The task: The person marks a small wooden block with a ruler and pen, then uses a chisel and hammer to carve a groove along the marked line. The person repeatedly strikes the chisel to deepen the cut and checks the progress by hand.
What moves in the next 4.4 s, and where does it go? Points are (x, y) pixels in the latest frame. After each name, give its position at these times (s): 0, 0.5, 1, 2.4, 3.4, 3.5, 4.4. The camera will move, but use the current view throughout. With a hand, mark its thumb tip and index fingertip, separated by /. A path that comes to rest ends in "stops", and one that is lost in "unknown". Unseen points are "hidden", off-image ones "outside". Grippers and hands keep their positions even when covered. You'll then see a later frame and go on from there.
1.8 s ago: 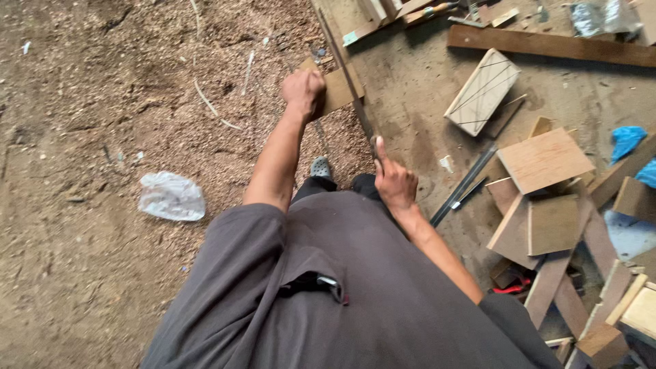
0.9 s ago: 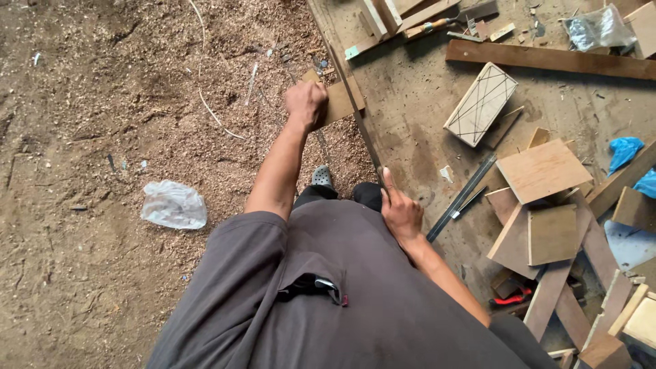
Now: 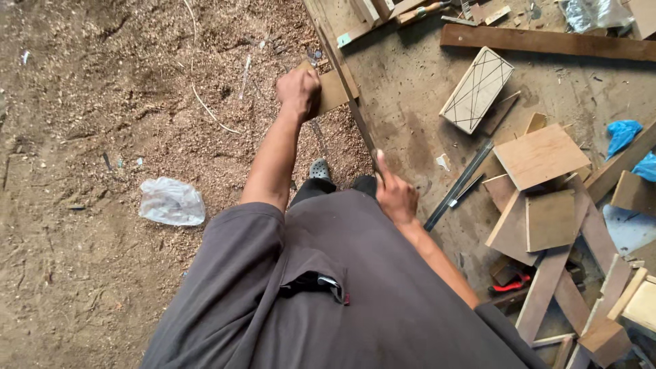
hand saw with wooden handle: (354, 107) (348, 101) (350, 93) (354, 104) (351, 111) (352, 105) (357, 118)

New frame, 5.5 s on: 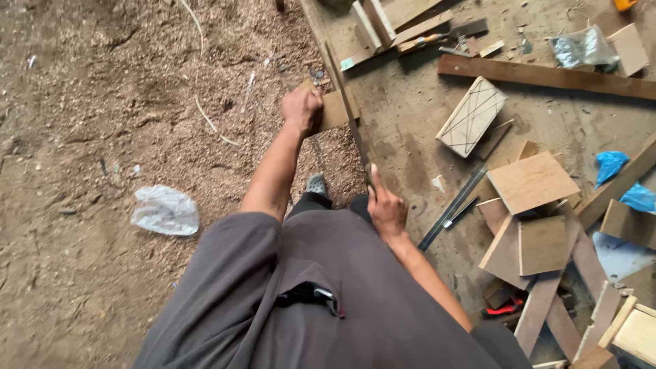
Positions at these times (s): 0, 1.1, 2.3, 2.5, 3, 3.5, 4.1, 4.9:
small rectangular wooden block: (332, 110) (333, 107) (334, 106) (332, 105) (332, 110) (382, 173) (402, 169) (363, 158)
hand saw with wooden handle: (353, 121) (353, 119) (360, 138) (353, 110) (408, 143) (512, 215) (521, 237) (477, 256)
left hand: (317, 88)/(310, 100) (315, 85)/(309, 96) (317, 84)/(309, 93) (316, 81)/(309, 89) (316, 90)/(308, 109) (380, 148)/(365, 167) (405, 156)/(394, 161) (353, 152)/(393, 144)
right hand: (369, 190)/(377, 165) (371, 189)/(377, 163) (375, 205)/(381, 180) (364, 181)/(371, 156) (392, 214)/(409, 203) (439, 243)/(437, 239) (442, 245)/(439, 243) (403, 264)/(390, 262)

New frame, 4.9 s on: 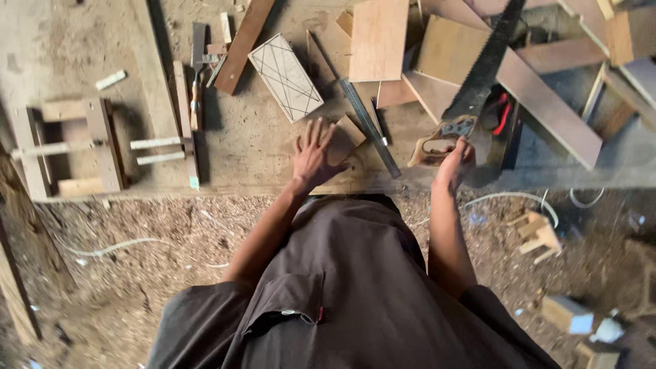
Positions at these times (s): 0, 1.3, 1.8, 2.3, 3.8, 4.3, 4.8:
small rectangular wooden block: (342, 140) (331, 146) (328, 155) (321, 151) stops
hand saw with wooden handle: (478, 82) (491, 127) stops
metal ruler: (370, 128) (370, 128) (380, 156) (381, 151) (344, 151) (347, 158) (342, 161)
black pen with white cap: (378, 123) (378, 123) (378, 123) (378, 123) (325, 158) (365, 155) (360, 159)
left hand: (332, 154)/(334, 119) (339, 166)/(334, 134) (352, 153)/(347, 147) (360, 129)/(355, 124) (323, 170)/(319, 168) (353, 164)/(339, 124) (350, 176)/(332, 129)
right hand: (464, 139)/(456, 150) (368, 161)/(388, 154) (368, 162)/(379, 158) (367, 160)/(378, 159) (345, 172)/(346, 157) (362, 155)/(358, 143) (362, 163)/(351, 144)

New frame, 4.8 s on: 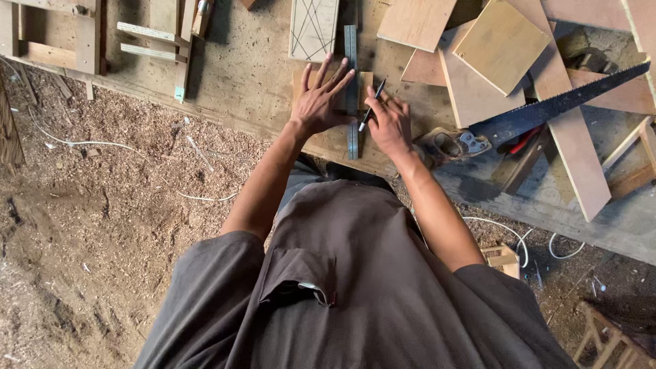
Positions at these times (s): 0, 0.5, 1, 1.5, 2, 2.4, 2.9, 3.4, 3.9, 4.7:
black pen with white cap: (372, 105) (371, 104) (371, 104) (374, 104) (376, 105) (374, 104) (386, 87) (374, 83) (368, 78) (366, 79)
right hand: (373, 119)/(368, 93) (371, 119)/(366, 94) (372, 118)/(367, 99) (369, 120)/(367, 90) (369, 119)/(368, 99) (368, 119)/(369, 100) (380, 83)/(380, 76) (369, 78)/(370, 75) (365, 73)/(367, 72) (364, 72)/(365, 69)

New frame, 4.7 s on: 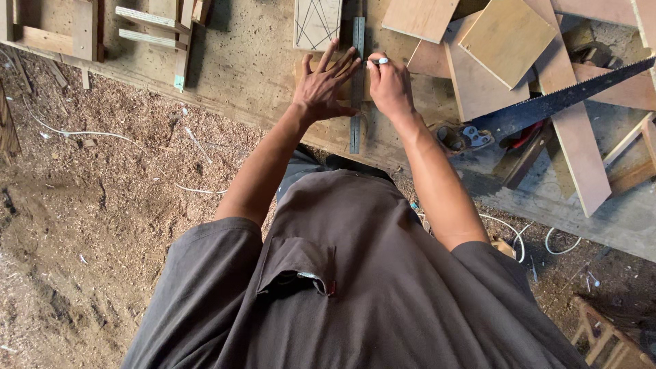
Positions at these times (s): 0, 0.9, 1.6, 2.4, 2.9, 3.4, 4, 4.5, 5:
small rectangular wooden block: (335, 81) (335, 81) (335, 81) (335, 81) (335, 81) (332, 80) (352, 85) (363, 93) (372, 97)
metal ruler: (357, 85) (358, 86) (357, 83) (361, 81) (369, 81) (421, 74) (498, 79) (499, 41) (499, 41)
black pen with white cap: (376, 62) (376, 106) (376, 56) (389, 121) (423, 64) stops
claw hammer: (528, 157) (528, 157) (528, 157) (528, 157) (528, 157) (528, 157) (528, 157) (528, 157) (556, 117)
large pinkish plywood panel: (481, 87) (481, 87) (481, 87) (481, 87) (481, 87) (481, 87) (481, 87) (481, 87) (520, 57)
left hand: (358, 119)/(358, 58) (358, 119)/(359, 59) (358, 117)/(359, 57) (362, 104)/(350, 54) (377, 120)/(371, 125) (366, 113)/(357, 82) (368, 113)/(371, 71) (394, 102)/(394, 88) (471, 43)/(467, 60)
right hand: (369, 61)/(371, 59) (368, 102)/(371, 97) (372, 58)/(371, 60) (384, 113)/(380, 99) (388, 107)/(396, 98) (419, 114)/(412, 114) (489, 97)/(488, 89) (530, 110)/(544, 105) (538, 120)/(541, 128)

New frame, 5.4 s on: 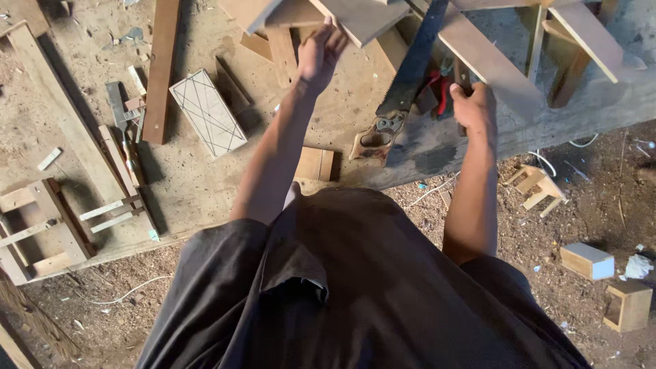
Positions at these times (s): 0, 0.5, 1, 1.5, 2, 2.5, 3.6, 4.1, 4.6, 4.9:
small rectangular wooden block: (308, 162) (308, 162) (308, 162) (308, 162) (308, 162) (277, 185) (266, 191) stops
hand saw with wooden handle: (413, 67) (413, 67) (382, 80) (317, 110) (307, 124) stops
black pen with white cap: (276, 138) (305, 89) (285, 124) stops
claw hammer: (461, 82) (472, 86) (408, 125) (370, 83) (332, 108) (316, 121) (317, 143) (313, 148) stops
wood-handled chisel: (125, 138) (125, 138) (125, 138) (125, 138) (125, 138) (125, 138) (175, 200) (238, 183) stops
large pinkish plywood panel: (364, 15) (358, 57) stops
left hand: (325, 18)/(335, 20) (301, 82)/(302, 84) (354, 139)/(347, 134) (337, 144)/(335, 146) (326, 158)/(313, 139) (282, 201)/(260, 175) (154, 218)/(145, 211) (222, 186)/(212, 178) (226, 184)/(220, 180) (230, 184)/(223, 177)
right hand: (452, 86)/(464, 92) (463, 101)/(469, 105) (414, 175)/(422, 175) (373, 147)/(381, 150) (351, 167)/(360, 170) (341, 175)/(344, 174) (340, 184)/(345, 184) stops

